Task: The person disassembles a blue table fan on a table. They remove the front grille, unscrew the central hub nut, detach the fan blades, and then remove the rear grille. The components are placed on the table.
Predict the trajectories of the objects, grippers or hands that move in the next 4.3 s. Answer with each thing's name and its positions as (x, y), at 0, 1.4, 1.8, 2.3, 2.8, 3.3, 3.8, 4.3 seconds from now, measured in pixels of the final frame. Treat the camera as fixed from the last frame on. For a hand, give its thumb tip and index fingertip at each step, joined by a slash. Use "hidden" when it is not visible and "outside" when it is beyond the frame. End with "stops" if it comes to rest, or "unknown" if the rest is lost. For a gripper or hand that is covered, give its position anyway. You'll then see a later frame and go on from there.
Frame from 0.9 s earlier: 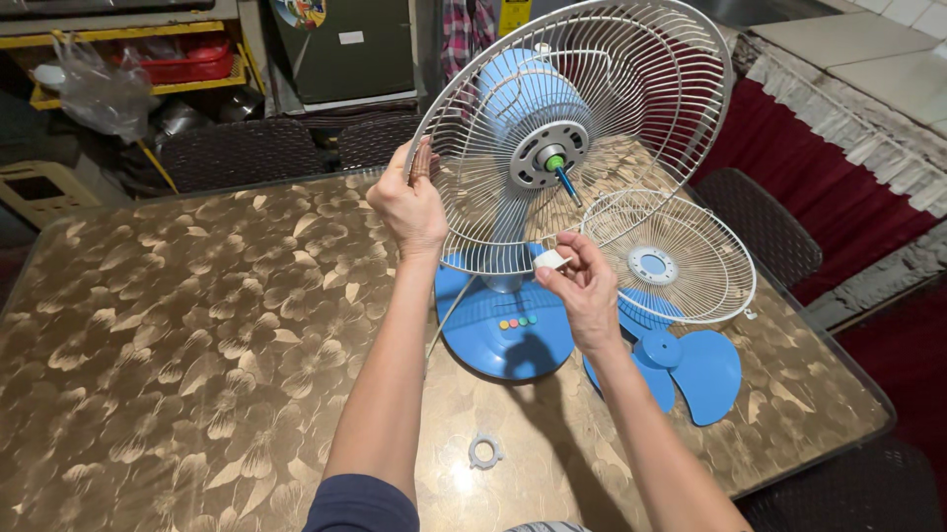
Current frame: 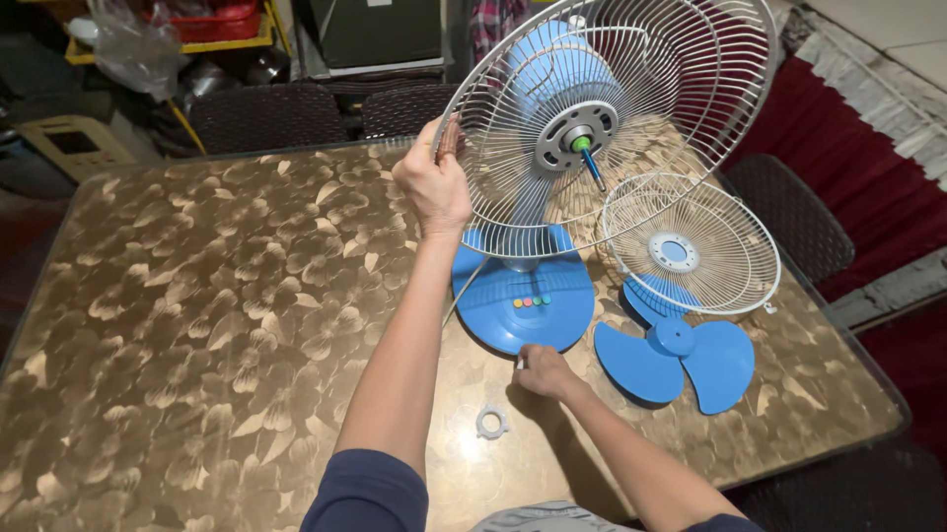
white round blade cap: (522, 362) (532, 381) stops
white ring lock nut: (491, 423) (594, 259) (630, 217) (586, 152) (577, 130) (580, 131) (575, 126) (569, 131)
right hand: (521, 372)/(522, 362) (578, 276)/(605, 246) (605, 229)/(641, 208) (565, 169)/(607, 150) (559, 149)/(603, 128) (563, 146)/(606, 133) (566, 136)/(598, 142) (565, 143)/(592, 123)

